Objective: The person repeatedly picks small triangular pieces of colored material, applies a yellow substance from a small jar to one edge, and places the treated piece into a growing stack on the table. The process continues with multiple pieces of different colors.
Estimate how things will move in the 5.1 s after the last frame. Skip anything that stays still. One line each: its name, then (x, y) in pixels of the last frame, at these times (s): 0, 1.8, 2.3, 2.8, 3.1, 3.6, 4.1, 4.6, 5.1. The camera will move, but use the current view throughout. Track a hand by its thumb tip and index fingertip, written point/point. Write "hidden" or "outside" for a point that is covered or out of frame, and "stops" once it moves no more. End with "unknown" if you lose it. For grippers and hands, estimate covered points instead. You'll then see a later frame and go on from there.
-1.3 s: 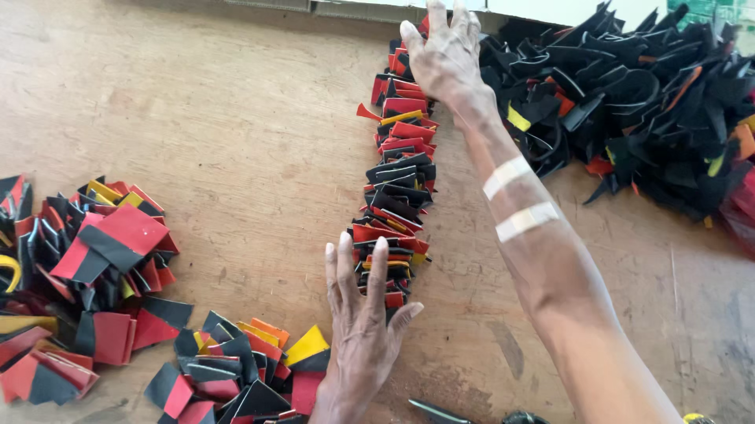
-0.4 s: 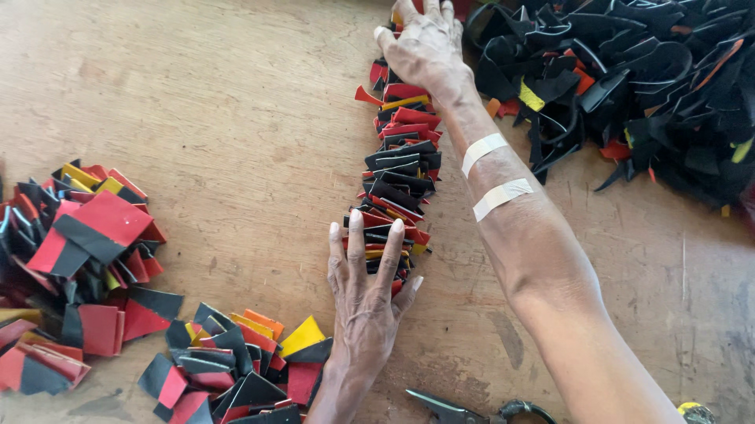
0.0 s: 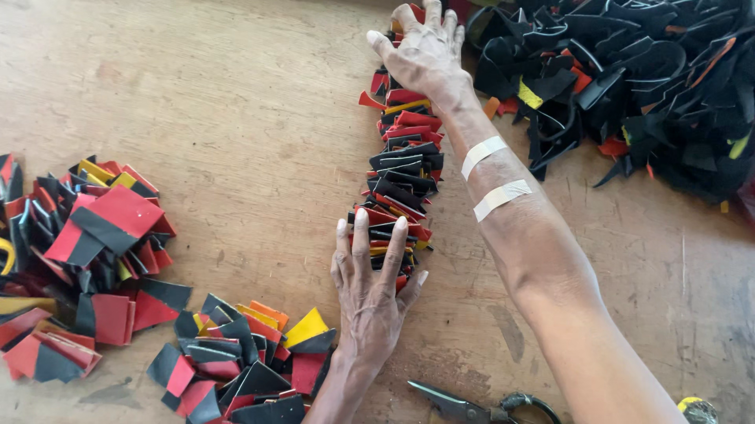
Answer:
black-handled scissors: (490, 411) (490, 411) (490, 411) (490, 411) (490, 411) (490, 411) (503, 423) outside outside
dark tapered leather piece: hidden hidden hidden hidden hidden (442, 361) (457, 353) (443, 360) (505, 376)
orange-red and black square leather piece: hidden hidden hidden hidden hidden (446, 337) (464, 335) (465, 352) (509, 358)
left hand: (421, 275)/(403, 223) (429, 274)/(411, 218) (441, 294)/(421, 234) (448, 334)/(384, 228) (457, 313)/(397, 227) (426, 350)/(433, 331) (443, 362)/(441, 330) (451, 365)/(446, 349) (497, 387)/(494, 359)

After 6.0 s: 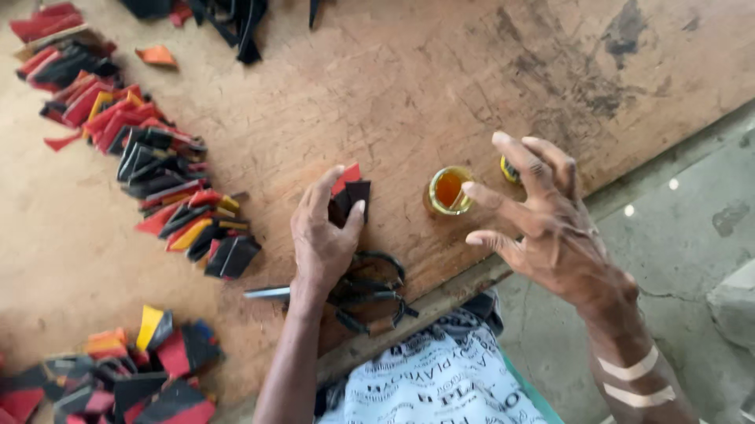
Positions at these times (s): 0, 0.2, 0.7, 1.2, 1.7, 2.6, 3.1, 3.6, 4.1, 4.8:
dark tapered leather piece: (354, 198) (356, 197) (352, 197) (346, 200) (350, 192) (392, 213) (382, 195) (400, 234) (469, 18) outside
left hand: (360, 207)/(339, 172) (358, 208)/(344, 176) (354, 206)/(343, 176) (354, 212)/(340, 188) (348, 195)/(338, 181) (376, 221)/(380, 184) (368, 208)/(369, 171) (385, 234)/(388, 186) (467, 38)/(473, 17) (480, 7)/outside
right hand: (471, 248)/(466, 200) (464, 245)/(463, 198) (458, 237)/(456, 191) (472, 238)/(467, 200) (480, 251)/(500, 211) (412, 280)/(416, 210) (407, 249)/(399, 228) (431, 205)/(448, 153) (503, 186)/(540, 140) (515, 176)/(552, 128)

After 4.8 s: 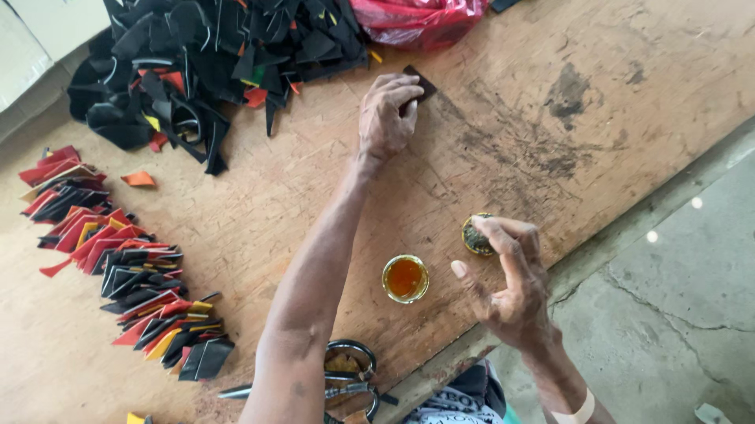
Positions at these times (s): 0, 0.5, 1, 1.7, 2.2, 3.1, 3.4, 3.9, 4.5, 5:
orange-red and black square leather piece: (303, 271) (303, 271) (300, 279) (330, 272) (337, 276) (354, 287) (364, 310) (401, 107) (413, 91) (402, 110)
left hand: (418, 97)/(425, 82) (396, 92)/(392, 82) (301, 287)/(287, 262) (324, 278)/(303, 264) (332, 288)/(328, 264) (340, 302)/(345, 270) (350, 308)/(348, 272) (397, 119)/(391, 114) (402, 107)/(398, 101) (324, 138)/(328, 118)
right hand: (455, 262)/(479, 218) (439, 303)/(449, 246) (420, 330)/(405, 280) (410, 326)/(404, 284) (424, 354)/(422, 316) (364, 364)/(341, 328) (402, 277)/(408, 216) (443, 233)/(467, 181) (449, 220)/(475, 165) (402, 315)/(423, 206)

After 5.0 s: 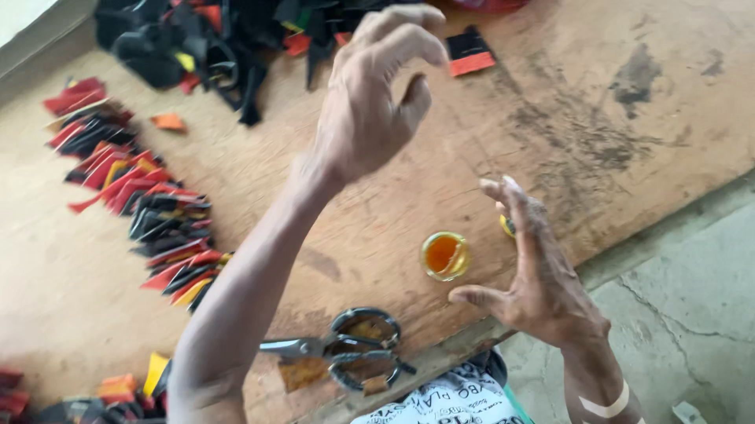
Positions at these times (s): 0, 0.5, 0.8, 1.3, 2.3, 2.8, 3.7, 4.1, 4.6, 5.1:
small glass jar of yellow glue: (445, 256) (452, 252) (437, 257) (423, 259) (421, 265) stops
dark curved leather piece: hidden (217, 346) (232, 334) (246, 344) (318, 280) (327, 282) (369, 312) (372, 312) (362, 285) (363, 287)
red and black leather piece: hidden hidden hidden hidden (330, 291) (313, 287) stops
left hand: (414, 86)/(429, 63) (218, 338)/(207, 323) (244, 347)/(213, 325) (246, 350)/(237, 340) (313, 279)/(307, 261) (322, 274)/(316, 262) (361, 287)/(358, 271) (366, 283)/(361, 268) (353, 259)/(339, 250) (355, 262)/(342, 251)
right hand: (459, 287)/(515, 179) (432, 279)/(474, 190) (415, 283)/(457, 198) (412, 289)/(453, 199) (439, 318)/(435, 258) (436, 310)/(439, 270) (396, 380)/(394, 307) (384, 369)/(378, 321) (387, 339)/(369, 329) (397, 339)/(363, 343)

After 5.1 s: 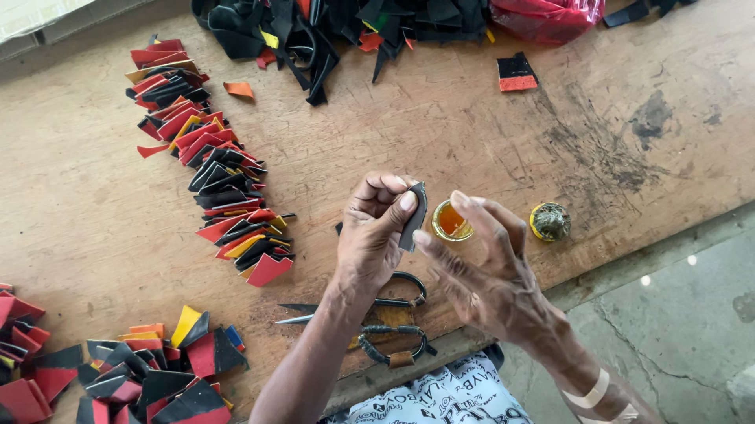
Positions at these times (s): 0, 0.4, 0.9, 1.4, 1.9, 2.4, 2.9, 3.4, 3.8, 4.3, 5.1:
dark curved leather piece: (413, 217) (418, 222) (422, 207) (472, 93) (516, 59) (519, 66) (519, 74) stops
red and black leather piece: (339, 228) (339, 228) (339, 228) (339, 228) (339, 228) (339, 228) (339, 228) (358, 236) (390, 231) (418, 238) (452, 165)
left hand: (406, 198)/(396, 188) (413, 203)/(403, 191) (417, 187)/(404, 171) (471, 105)/(476, 95) (514, 83)/(533, 65) (508, 86)/(530, 69) (411, 184)/(414, 157) (362, 237)/(348, 214) (386, 235)/(388, 213) (413, 239)/(418, 214) (448, 181)/(449, 175)
right hand: (434, 274)/(418, 251) (432, 269)/(422, 241) (428, 269)/(427, 236) (490, 236)/(502, 192) (502, 215)/(515, 176) (512, 208)/(530, 166) (484, 268)/(481, 219) (464, 263)/(460, 230) (481, 275)/(493, 229) (442, 302)/(442, 240) (497, 228)/(532, 177)

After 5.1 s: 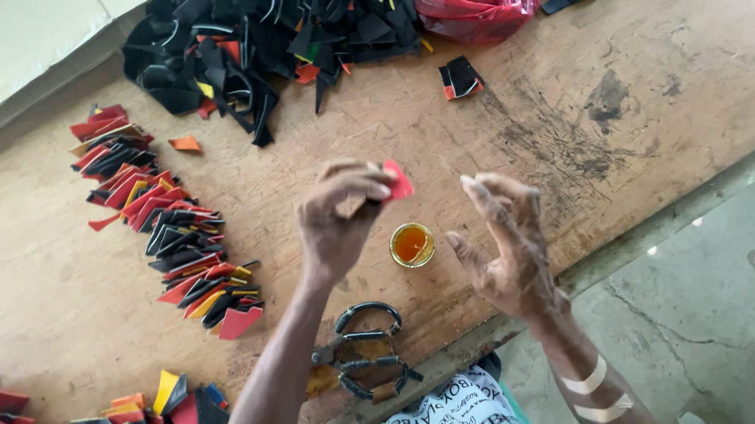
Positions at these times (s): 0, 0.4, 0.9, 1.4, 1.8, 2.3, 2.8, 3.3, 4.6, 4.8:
red and black leather piece: (394, 183) (442, 82) (461, 74) stops
red leather piece: (238, 322) (238, 322) (238, 322) (238, 322) (238, 322) (238, 322) (246, 325) (245, 322) (355, 245) (368, 255)
left hand: (393, 198)/(389, 195) (441, 99)/(439, 89) (456, 87)/(456, 77) (436, 84)/(445, 56) (294, 228)/(296, 209) (237, 333)/(210, 311) (236, 343)/(226, 332) (238, 336)/(228, 325) (352, 256)/(344, 242) (358, 267)/(360, 240)
right hand: (450, 235)/(471, 183) (445, 229)/(464, 188) (445, 231)/(466, 187) (449, 221)/(472, 180) (436, 256)/(464, 209) (304, 359)/(294, 292) (305, 353)/(292, 290) (322, 342)/(313, 278) (441, 295)/(443, 262) (429, 324)/(431, 258)

